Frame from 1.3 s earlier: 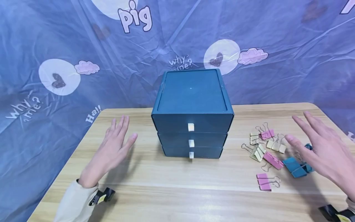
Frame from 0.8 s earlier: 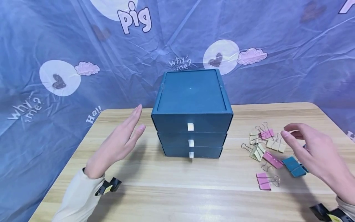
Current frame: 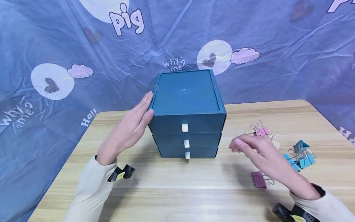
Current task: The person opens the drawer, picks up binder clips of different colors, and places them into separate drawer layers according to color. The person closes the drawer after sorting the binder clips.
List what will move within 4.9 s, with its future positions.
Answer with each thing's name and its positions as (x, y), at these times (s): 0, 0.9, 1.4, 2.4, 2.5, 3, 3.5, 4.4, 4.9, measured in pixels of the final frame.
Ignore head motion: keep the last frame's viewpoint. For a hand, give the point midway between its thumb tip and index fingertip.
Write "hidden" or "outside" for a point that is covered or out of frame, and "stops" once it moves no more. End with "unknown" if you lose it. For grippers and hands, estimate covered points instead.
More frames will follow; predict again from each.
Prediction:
teal top drawer with white pull tab: (186, 124) (186, 124) (188, 123) (188, 124) (188, 125) (188, 131) (188, 133) (187, 136) (187, 138)
right hand: (238, 145) (186, 138) (183, 126) (181, 129) (181, 130) (180, 139) (179, 145) (179, 154) (180, 161)

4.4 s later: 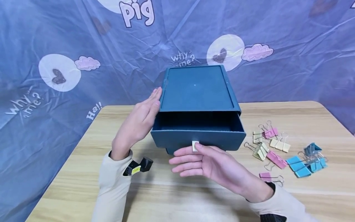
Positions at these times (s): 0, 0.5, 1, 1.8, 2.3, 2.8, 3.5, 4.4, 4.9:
teal top drawer with white pull tab: (197, 133) (198, 134) (197, 135) (194, 136) (195, 136) (194, 137) (195, 141) stops
right hand: (188, 150) (189, 158) (189, 160) (185, 162) (187, 162) (186, 164) (187, 175) (187, 181) (187, 183)

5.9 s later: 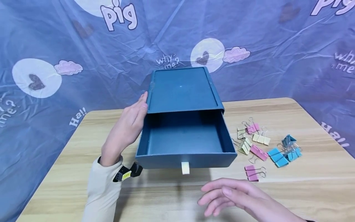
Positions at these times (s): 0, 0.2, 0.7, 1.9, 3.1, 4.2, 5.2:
teal binder clip: (294, 155) (294, 155) (294, 155) hidden (281, 162) (288, 151) (262, 159)
teal binder clip: (278, 158) (278, 158) (278, 158) (278, 158) (279, 149) (276, 158) (249, 147)
right hand: (217, 190) (234, 190) (276, 164) (295, 149) (297, 148) (302, 153) (278, 153)

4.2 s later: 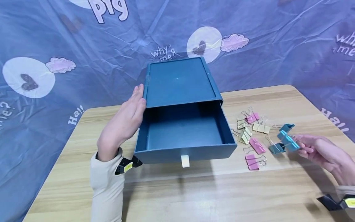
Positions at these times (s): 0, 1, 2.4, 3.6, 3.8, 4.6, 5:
teal binder clip: (288, 141) (263, 150) (269, 142) (269, 131) (266, 127) (257, 119) (246, 116)
teal binder clip: (277, 149) (249, 138) (254, 132) (250, 138) stops
right hand: (302, 141) (278, 142) (276, 141) (281, 129) (278, 125) (268, 115) (257, 108)

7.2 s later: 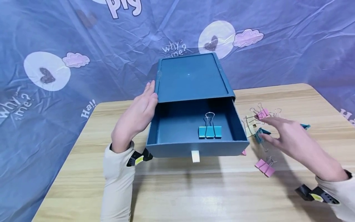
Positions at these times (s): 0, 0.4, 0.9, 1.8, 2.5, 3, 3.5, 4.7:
teal binder clip: (260, 135) (260, 135) (260, 133) (258, 126) (206, 123) (180, 122) (168, 121) (181, 138)
right hand: (267, 127) (265, 139) (265, 138) (271, 137) unknown

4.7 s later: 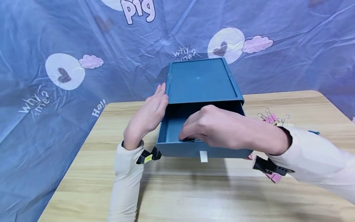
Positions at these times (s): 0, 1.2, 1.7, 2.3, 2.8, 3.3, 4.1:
teal binder clip: (189, 139) (206, 139) stops
teal binder clip: (314, 133) (314, 133) (314, 133) (314, 133) (314, 133) (309, 137) (297, 136)

